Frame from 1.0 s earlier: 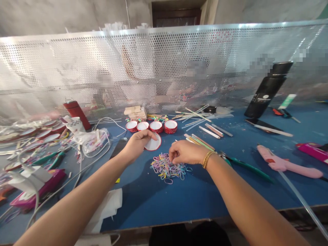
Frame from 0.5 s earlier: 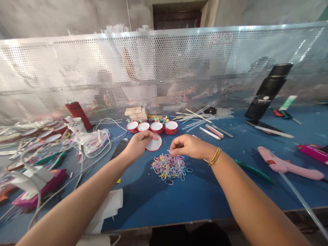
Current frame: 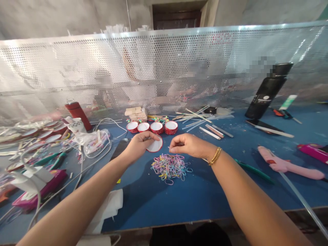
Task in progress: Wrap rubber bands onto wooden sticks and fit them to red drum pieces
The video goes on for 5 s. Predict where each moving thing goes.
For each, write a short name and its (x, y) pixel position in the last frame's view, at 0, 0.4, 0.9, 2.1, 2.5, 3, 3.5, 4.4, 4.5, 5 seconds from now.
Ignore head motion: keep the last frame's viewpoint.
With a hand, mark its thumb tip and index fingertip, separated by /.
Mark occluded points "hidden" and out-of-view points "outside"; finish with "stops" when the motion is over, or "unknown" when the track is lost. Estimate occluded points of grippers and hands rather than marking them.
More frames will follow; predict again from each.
red drum piece with white face: (154, 143) (154, 145) (155, 144) (159, 151) (149, 142) (157, 140) (159, 143) stops
pale rubber band: hidden (171, 160) (168, 152) (162, 145) (156, 141) (169, 139) (163, 145) hidden hidden hidden
left hand: (156, 139)/(158, 141) (157, 140)/(159, 141) (158, 141)/(159, 141) (165, 147)/(163, 148) (151, 139)/(151, 141) (158, 139)/(158, 136) (160, 140)/(159, 132) (162, 140)/(159, 131) stops
right hand: (170, 154)/(171, 153) (173, 162)/(174, 161) (169, 154)/(170, 154) (164, 144)/(166, 147) (168, 151)/(169, 154) (162, 151)/(161, 123) (158, 163)/(160, 130) (157, 158)/(161, 135) (157, 153)/(161, 139) (156, 154)/(159, 149)

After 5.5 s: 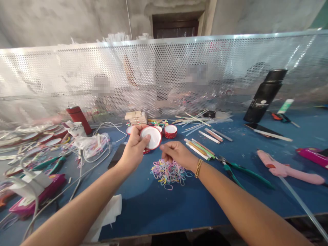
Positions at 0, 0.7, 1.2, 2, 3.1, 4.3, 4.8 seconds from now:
red drum piece with white face: (151, 138) (158, 145) (156, 145) (155, 142) (159, 142) (149, 138) (157, 144)
yellow rubber band: hidden hidden hidden hidden (162, 144) (154, 150) (169, 146)
left hand: (152, 134)/(149, 129) (161, 142)/(159, 137) (155, 136)/(154, 142) (154, 139)/(153, 137) (162, 145)/(161, 149) (149, 141)/(149, 144) (157, 147)/(155, 138)
right hand: (159, 146)/(163, 157) (165, 138)/(168, 145) (164, 158)/(164, 159) (160, 182)/(160, 182) (163, 143)/(165, 145) (158, 163)/(152, 159) (160, 163)/(164, 129)

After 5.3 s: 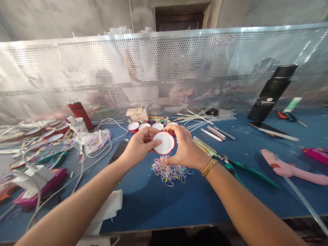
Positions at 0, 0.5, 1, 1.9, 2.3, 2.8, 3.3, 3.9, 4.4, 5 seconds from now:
red drum piece with white face: (164, 143) (167, 144) (168, 145) (165, 141) (164, 140) (164, 140) (160, 137) stops
left hand: (163, 142)/(160, 135) (166, 141)/(164, 136) (167, 142)/(162, 138) (163, 139)/(158, 133) (162, 137)/(157, 133) (163, 138)/(157, 132) (160, 135)/(154, 129) (159, 135)/(154, 129) stops
right hand: (159, 165)/(164, 131) (159, 168)/(164, 135) (158, 168)/(163, 135) (157, 155)/(161, 135) (159, 150)/(162, 136) (157, 152)/(160, 136) (169, 134)/(173, 135) (163, 149)/(165, 148) (161, 154)/(161, 153) (161, 152)/(159, 149)

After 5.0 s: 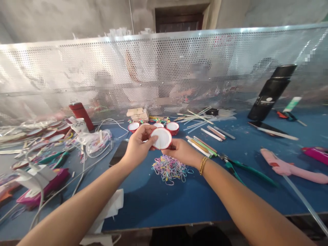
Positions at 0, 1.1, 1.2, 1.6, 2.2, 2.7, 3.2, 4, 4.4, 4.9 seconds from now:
red drum piece with white face: (161, 139) (161, 137) (161, 140) (161, 138) (161, 140) (161, 142) stops
light blue rubber band: hidden hidden hidden (188, 164) (176, 146) (171, 142) (170, 141) (171, 139) (167, 137) (163, 143)
left hand: (158, 137)/(156, 131) (159, 137)/(157, 131) (158, 136)/(156, 131) (159, 136)/(156, 130) (159, 138)/(157, 133) (159, 140)/(158, 134) (158, 140)/(158, 135) (158, 142)/(152, 137) (162, 143)/(162, 144) (159, 143)/(159, 147)
right hand: (161, 152)/(159, 149) (193, 161)/(194, 160) (193, 164)/(193, 162) (192, 163)/(191, 163) (180, 149)/(181, 149) (170, 143)/(173, 143) (170, 142)/(173, 142) (171, 138)/(173, 136) (169, 138)/(168, 137) (168, 145)/(166, 146)

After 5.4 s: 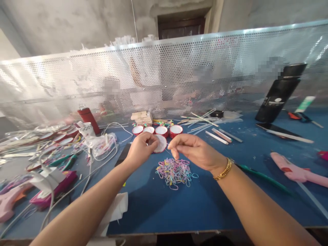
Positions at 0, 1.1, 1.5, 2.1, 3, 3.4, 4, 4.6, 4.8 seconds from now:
red drum piece with white face: (159, 143) (166, 147) (170, 147) (173, 151) (171, 149) (169, 145) (166, 143) stops
left hand: (157, 143)/(157, 146) (163, 141)/(157, 142) (167, 143)/(160, 144) (170, 145)/(161, 145) (167, 143)/(161, 142) (164, 140)/(159, 139) (162, 139)/(157, 138) (160, 140)/(155, 137) (161, 141)/(159, 140)
right hand: (176, 148)/(169, 148) (163, 165)/(165, 132) (162, 170)/(165, 135) (162, 174)/(163, 137) (158, 168)/(162, 140) (159, 157)/(161, 138) (174, 132)/(170, 138) (164, 145)/(164, 149) (161, 148)/(161, 151)

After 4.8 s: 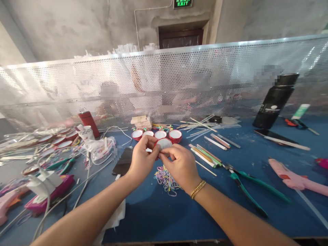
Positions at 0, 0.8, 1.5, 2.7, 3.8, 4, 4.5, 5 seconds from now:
left hand: (161, 146)/(158, 145) (156, 141)/(150, 140) (155, 140)/(149, 139) (161, 143)/(159, 143) (170, 157)/(167, 141) (171, 160)/(168, 140) (169, 160)/(169, 140) (167, 151)/(164, 145)
right hand: (160, 153)/(160, 155) (164, 157)/(163, 162) (165, 150)/(167, 158) (172, 144)/(169, 145) (174, 141)/(171, 142) stops

